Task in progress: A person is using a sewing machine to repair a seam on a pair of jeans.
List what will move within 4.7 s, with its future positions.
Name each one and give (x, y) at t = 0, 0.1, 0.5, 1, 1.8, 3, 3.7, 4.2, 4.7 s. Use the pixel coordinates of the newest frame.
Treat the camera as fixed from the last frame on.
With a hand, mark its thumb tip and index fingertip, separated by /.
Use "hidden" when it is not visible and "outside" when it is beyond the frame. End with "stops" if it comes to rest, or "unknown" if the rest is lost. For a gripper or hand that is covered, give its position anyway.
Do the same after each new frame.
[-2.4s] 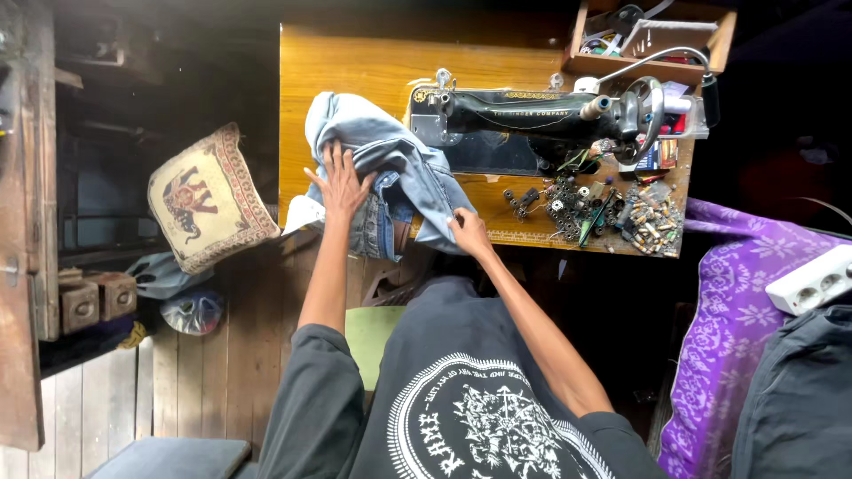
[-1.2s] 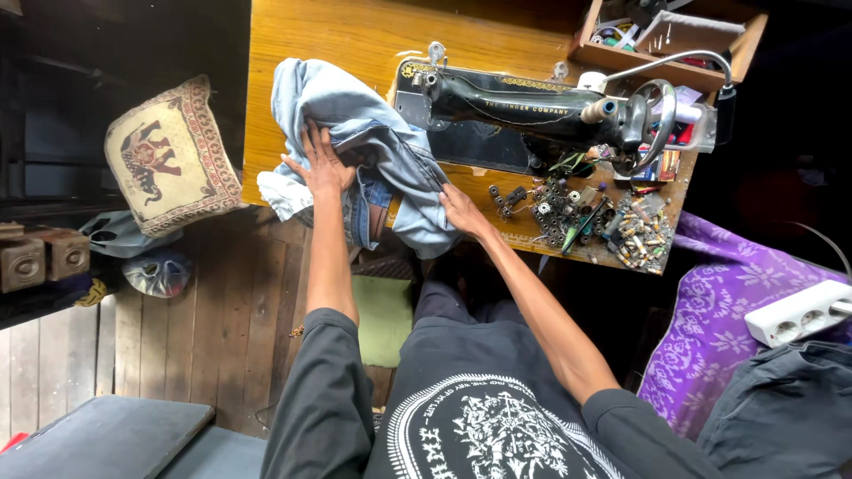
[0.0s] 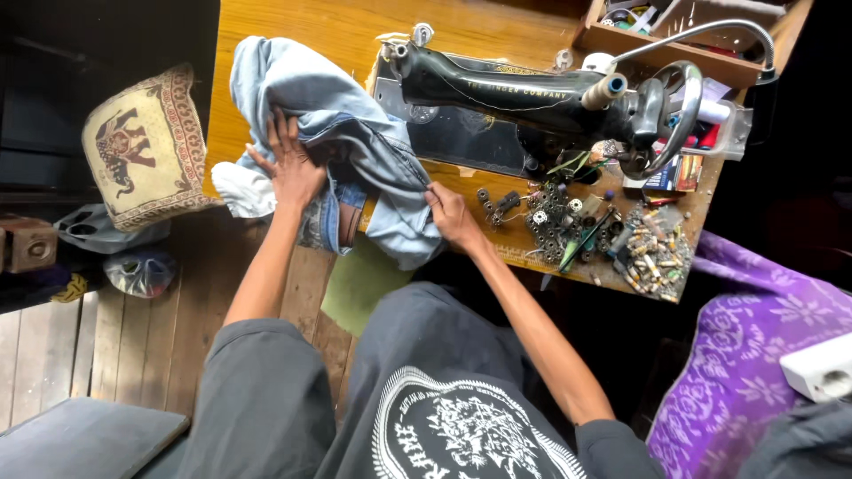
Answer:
light blue jeans: (333, 149) (332, 151) (336, 154) (287, 146) (258, 158) (304, 159) (316, 157) (296, 134) (293, 107)
long screwdriver with blue handle: hidden hidden hidden hidden (300, 132) (451, 168) (503, 199) stops
left hand: (327, 162)/(294, 118) (334, 158)/(297, 120) (335, 155)/(299, 129) (293, 146)/(281, 130) (283, 156)/(285, 140) (342, 144)/(341, 123) (348, 131)/(370, 111) (340, 99)/(350, 73) (317, 47)/(319, 27)
right hand: (426, 197)/(423, 202) (428, 196)/(426, 201) (420, 196)/(416, 193) (310, 206)/(298, 180) (280, 161)/(282, 147) (445, 186)/(446, 187) (444, 186)/(454, 187) (333, 178)/(354, 165) (333, 151)/(337, 148)

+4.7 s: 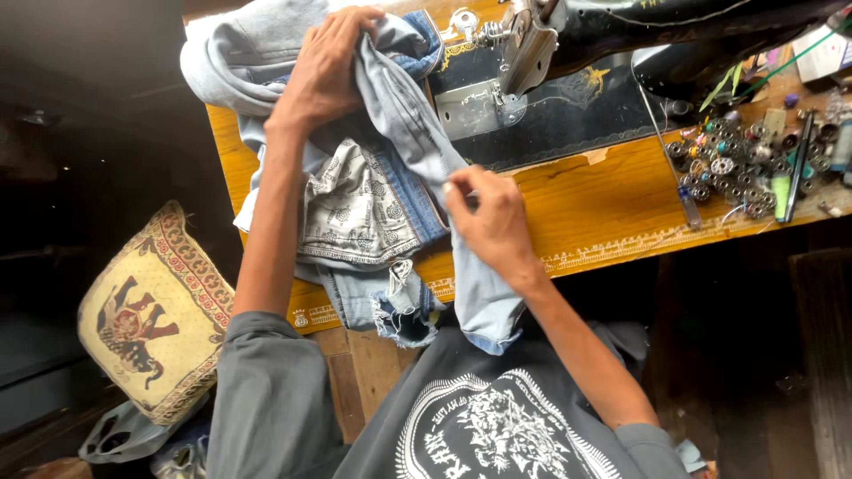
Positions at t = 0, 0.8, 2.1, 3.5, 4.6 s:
light blue jeans: (366, 160) (374, 182) (431, 166) (439, 161) (438, 159)
left hand: (365, 68)/(367, 33) (303, 117)/(316, 121) (488, 107)/(489, 85) (505, 42)/(509, 35) (502, 65)/(515, 51)
right hand: (444, 192)/(445, 186) (511, 270)/(512, 271) (514, 99)/(519, 94) (501, 100)/(514, 105) (512, 96)/(511, 104)

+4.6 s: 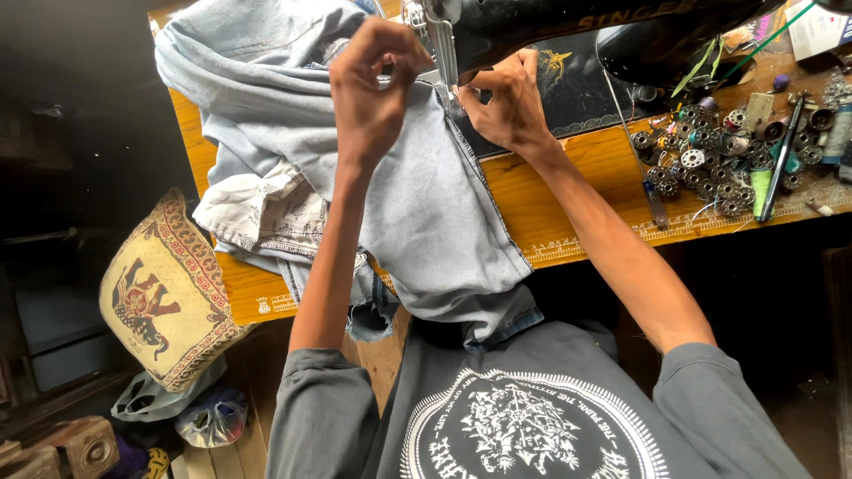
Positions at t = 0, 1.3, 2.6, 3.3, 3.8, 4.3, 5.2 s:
light blue jeans: (349, 166) (363, 197) (346, 193) (340, 195) (338, 198) (342, 192) (351, 189)
left hand: (416, 66)/(416, 54) (434, 115)/(422, 103) (434, 138)/(418, 139) (428, 162)/(434, 156) (417, 171)/(423, 179) (430, 169)/(431, 168) (437, 132)/(441, 123)
right hand: (462, 90)/(462, 99) (495, 160)/(499, 140) (435, 146)/(439, 148) (455, 171)/(465, 174) (446, 204)/(442, 205) (458, 188)/(460, 184) (462, 170)/(474, 153)

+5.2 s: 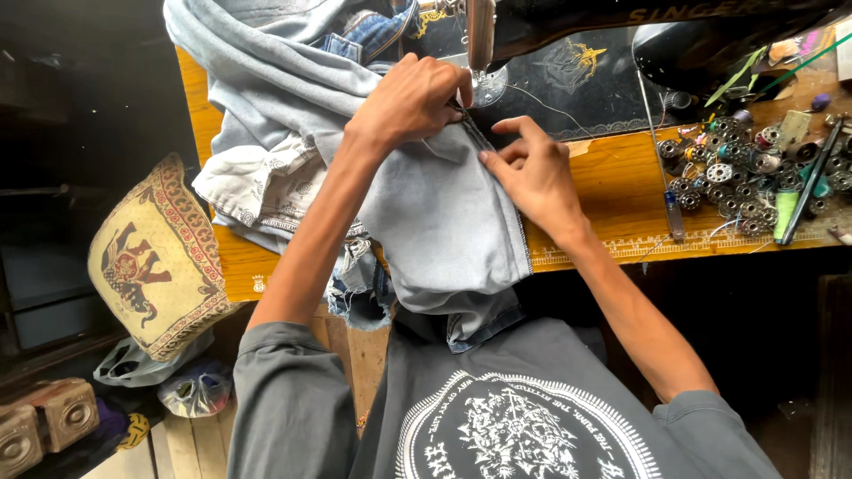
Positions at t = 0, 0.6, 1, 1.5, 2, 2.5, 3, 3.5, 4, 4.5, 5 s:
light blue jeans: (362, 166) (363, 171) (364, 173) (362, 169) (366, 158) (365, 153) (366, 152) (366, 151) (365, 152) (366, 147) (371, 159)
left hand: (457, 116)/(462, 106) (456, 101)/(456, 110) (471, 151)/(466, 125) (463, 137)/(453, 79) (483, 90)/(449, 20) (489, 130)/(467, 46) (489, 142)/(471, 55) (493, 149)/(471, 53) (495, 149)/(470, 54) (477, 149)/(458, 68) (370, 140)/(347, 71)
right hand: (480, 158)/(494, 141) (512, 234)/(521, 199) (523, 231)/(504, 207) (517, 194)/(493, 172) (497, 139)/(478, 116) (486, 170)/(479, 144) (488, 184)/(477, 156) (547, 56)/(543, 66) (522, 41)/(514, 38) (521, 83)/(517, 128) (522, 234)/(527, 262)

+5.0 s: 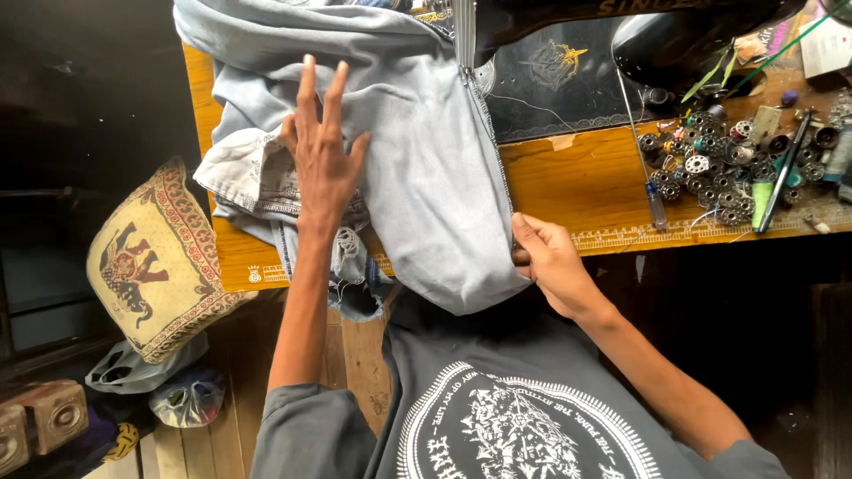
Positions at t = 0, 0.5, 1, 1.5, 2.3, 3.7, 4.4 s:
light blue jeans: (366, 149) (368, 158) (367, 152) (355, 152) (346, 124) (335, 145) (339, 147)
left hand: (368, 137)/(346, 69) (306, 118)/(325, 32) (490, 193)/(481, 127) (478, 189)/(485, 136) (480, 166)/(490, 118) (469, 165)/(478, 116) (468, 168)/(481, 117)
right hand: (510, 222)/(515, 250) (486, 271)/(491, 269) (509, 252)/(509, 248) outside outside outside outside

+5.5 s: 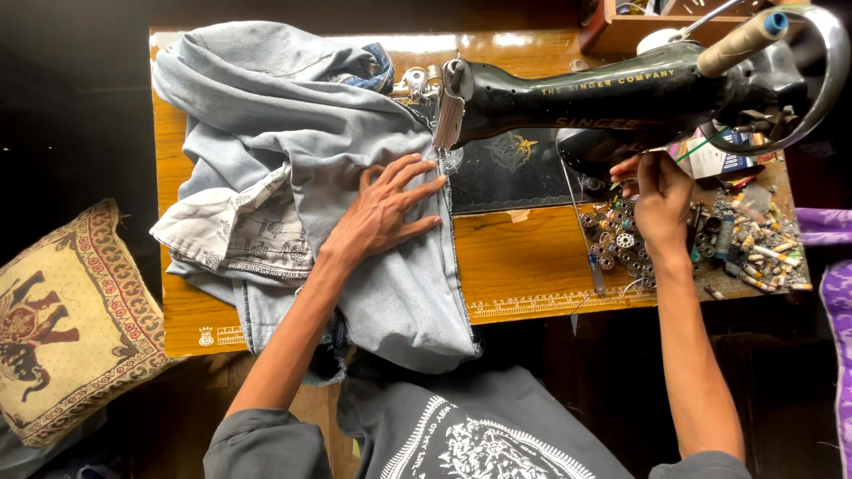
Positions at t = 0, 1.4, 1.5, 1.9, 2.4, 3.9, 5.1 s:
light blue jeans: (317, 197) (320, 187) (323, 189) (322, 187) (325, 187) (326, 178) (322, 176)
left hand: (438, 221)/(449, 184) (439, 216)/(448, 180) (439, 218)/(448, 181) (439, 217)/(450, 180) (439, 213)/(449, 179) (432, 207)/(445, 182) (427, 189)/(434, 176)
right hand: (647, 155)/(621, 167) (675, 144)/(650, 163) (681, 147)/(654, 160) (644, 156)/(626, 167) (453, 251)/(445, 233) (443, 243)/(438, 214) (443, 239)/(444, 218)

